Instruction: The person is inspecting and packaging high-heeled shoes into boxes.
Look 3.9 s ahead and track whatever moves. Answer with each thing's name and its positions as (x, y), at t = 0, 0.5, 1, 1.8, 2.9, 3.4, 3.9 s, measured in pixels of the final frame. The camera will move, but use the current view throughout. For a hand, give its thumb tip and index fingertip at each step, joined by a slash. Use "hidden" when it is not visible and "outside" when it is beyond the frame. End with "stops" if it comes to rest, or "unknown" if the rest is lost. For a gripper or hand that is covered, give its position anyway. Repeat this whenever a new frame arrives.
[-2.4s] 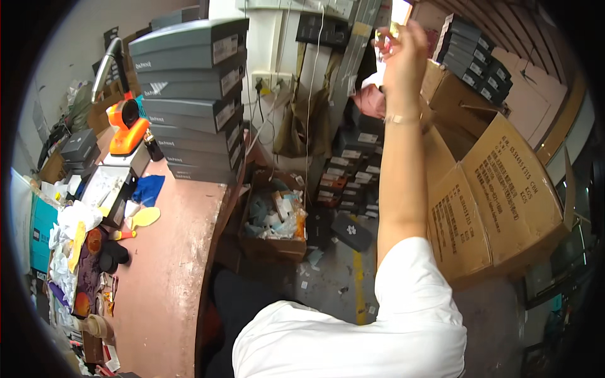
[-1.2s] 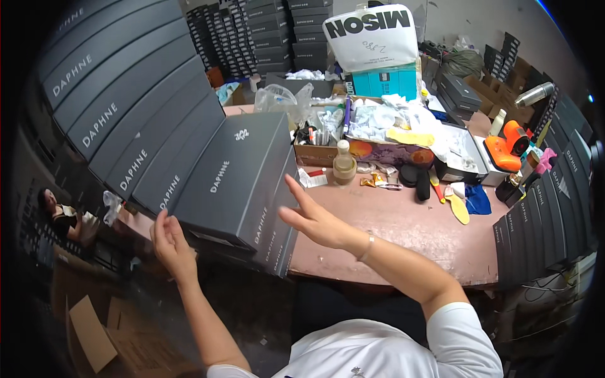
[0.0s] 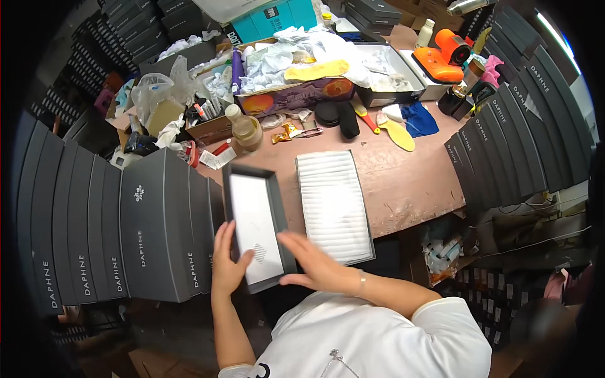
gray shoebox base: (334, 208) (334, 208) (334, 208) (334, 208) (325, 205) (322, 201) (322, 201)
ribbed white foam sheet: (334, 206) (365, 190) (368, 183) (327, 205) (331, 205) (331, 200) (331, 200)
cream high-heeled shoe: hidden hidden hidden hidden (315, 206) (297, 193) (305, 191)
cream high-heeled shoe: hidden (336, 193) (329, 191) (410, 178) stops
white tissue shoe wrap: hidden hidden hidden (336, 206) (336, 206) (295, 202) (300, 232)
white tissue shoe wrap: hidden (336, 193) (329, 191) (410, 178) stops
left hand: (248, 250)/(231, 224) (350, 244)/(349, 220) (341, 251)/(329, 217) (287, 279)/(284, 270) (281, 197)/(283, 189) (307, 230)/(297, 211) (305, 232)/(295, 216)
right hand: (290, 269)/(285, 236) (393, 252)/(386, 254) (341, 180)/(336, 144) (303, 227)/(304, 199) (344, 208)/(356, 185) (308, 220)/(309, 202) (279, 283)/(277, 271)

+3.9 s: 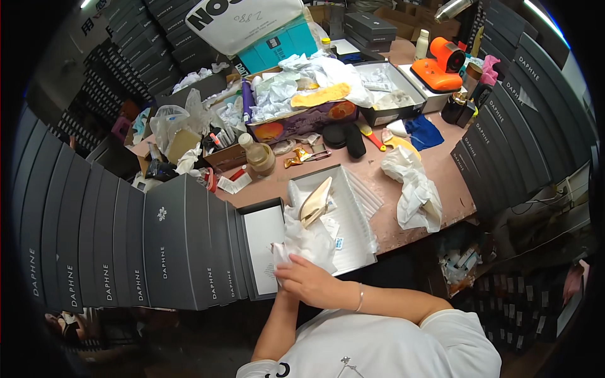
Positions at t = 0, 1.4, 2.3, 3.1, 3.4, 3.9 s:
cream high-heeled shoe: (312, 213) (307, 261) (302, 263) (302, 260) (284, 253) (284, 255)
white tissue shoe wrap: (304, 248) (251, 233) stops
left hand: (315, 251)/(304, 236) (277, 251)/(306, 240) (273, 258)/(299, 243) (278, 258)/(296, 246) (257, 249)/(286, 242) (258, 254)/(282, 243)
right hand: (290, 297)/(288, 286) (311, 249)/(304, 241) (305, 259)/(289, 233) (294, 258)/(282, 219) (323, 231)/(316, 210) (323, 234)/(324, 225)

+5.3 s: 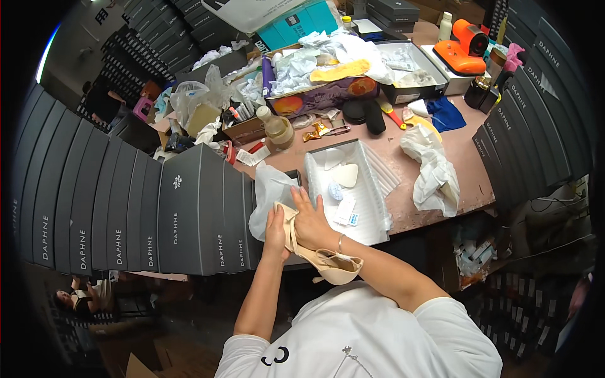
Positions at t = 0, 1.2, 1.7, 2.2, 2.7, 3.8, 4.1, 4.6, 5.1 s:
cream high-heeled shoe: (310, 248) (316, 237) (313, 226) (312, 233) (319, 231) (301, 237) (306, 228) (321, 236) (302, 217)
bluish paper stuffing wad: (336, 191) (336, 191) (336, 191) (336, 191) (336, 191) (341, 200) (343, 202) (319, 201) (290, 199)
white foam toe insert: (346, 175) (346, 175) (326, 199) (307, 222) (315, 231) (296, 226) (301, 218) hidden hidden
left hand: (278, 207)/(286, 202) (283, 228)/(304, 220) (283, 220)/(307, 209) (304, 228)/(317, 227) (312, 227)/(325, 226) (285, 231)/(304, 226) (285, 223)/(307, 217) (298, 227)/(313, 221) (293, 214)/(304, 210)
right hand: (291, 229)/(294, 220) (304, 236)/(303, 236) (339, 209)/(340, 201) (338, 161)/(335, 157) (340, 162)/(342, 158) (319, 214)/(308, 185) (338, 206)/(338, 189) (311, 230)/(304, 214) (312, 205)/(312, 175)

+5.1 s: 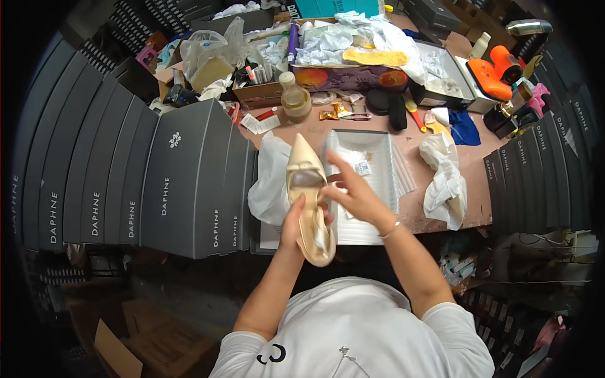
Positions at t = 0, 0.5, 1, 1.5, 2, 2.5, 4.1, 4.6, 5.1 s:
cream high-heeled shoe: (310, 200) (344, 190) (365, 180) (293, 207) stops
cream high-heeled shoe: (444, 180) (444, 180) (444, 180) (443, 180) (356, 184) (339, 181) (323, 229) (331, 226) (306, 218)
white tissue shoe wrap: (444, 180) (444, 180) (444, 180) (443, 180) (351, 180) (346, 179) (366, 203) stops
bluish paper stuffing wad: hidden hidden hidden hidden hidden hidden (315, 207) (325, 214) (344, 199)
left hand: (303, 196)/(315, 194) (302, 187)/(305, 173) (275, 192)/(275, 184) (273, 202)/(267, 186) (359, 185)/(369, 172) (300, 153)/(319, 142) (298, 225)/(328, 211) (299, 219)/(324, 206) (278, 205)/(310, 199)
right hand: (326, 191)/(332, 157) (392, 208)/(363, 184) (413, 193)/(387, 185) (441, 195)/(455, 169) (413, 211)/(419, 186) (380, 221)/(376, 194) (323, 222)/(314, 189) (327, 228)/(323, 181) (331, 202)/(327, 194)

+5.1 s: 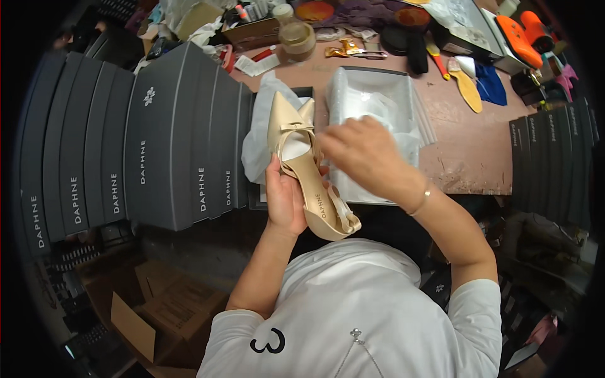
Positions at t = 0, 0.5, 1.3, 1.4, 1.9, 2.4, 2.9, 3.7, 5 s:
cream high-heeled shoe: (307, 172) (330, 182) (335, 198) (326, 192) (328, 186) (330, 194) (328, 198) (305, 162) (322, 167)
bluish paper stuffing wad: (359, 148) (378, 132) stops
white foam toe insert: (295, 146) (324, 165) (380, 107) (380, 107) (380, 107) (380, 107) (380, 107) hidden (318, 172)
left hand: (274, 157)/(313, 149) (294, 164)/(328, 155) (279, 125)/(287, 117) (278, 125)/(280, 117) (291, 114)/(297, 105) (287, 127)/(294, 114) (285, 128)/(290, 118) (270, 143)/(314, 134) (307, 153)/(328, 146)
right hand: (338, 153)/(334, 142) (349, 174)/(351, 168) (281, 181)/(289, 155) (272, 178)/(280, 160) (314, 169)/(308, 150) (298, 172)/(295, 149) (281, 194)/(287, 158) (390, 115)/(375, 102) (333, 180)/(327, 162)

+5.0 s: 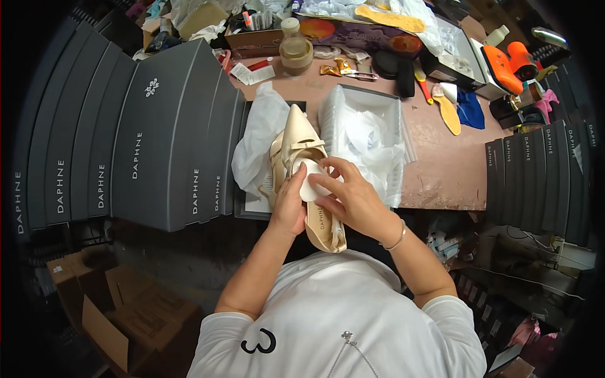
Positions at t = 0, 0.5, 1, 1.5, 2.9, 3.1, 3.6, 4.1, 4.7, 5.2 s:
cream high-heeled shoe: (278, 168) (278, 168) (278, 168) (278, 168) (282, 122) (318, 175) (314, 180) (303, 187) (305, 182) (288, 138)
cream high-heeled shoe: (311, 180) (310, 187) (326, 198) (304, 182) (401, 116) (371, 167) (374, 185) (358, 197) (355, 189) (358, 201)
bluish paper stuffing wad: (372, 140) (372, 140) (372, 140) (344, 148) hidden hidden hidden hidden hidden hidden
white foam toe insert: (312, 182) (305, 167) (302, 163) (299, 159) hidden hidden hidden hidden hidden hidden
left hand: (299, 165)/(317, 160) (314, 185)/(326, 178) (307, 178)/(330, 177) (289, 165)/(316, 172) (284, 158)/(285, 137) (312, 176)/(321, 155) (311, 217)/(320, 196) (296, 191)/(310, 180) (293, 153)/(307, 158) (296, 168)/(309, 154)
right hand: (323, 192)/(319, 174) (366, 136)/(350, 123) (314, 166)/(303, 144) (346, 159)/(349, 144) (386, 149)/(376, 134) (376, 175)/(361, 167) (369, 223)/(352, 207) (373, 195)/(343, 190) (373, 153)/(340, 160) (353, 214)/(346, 188)

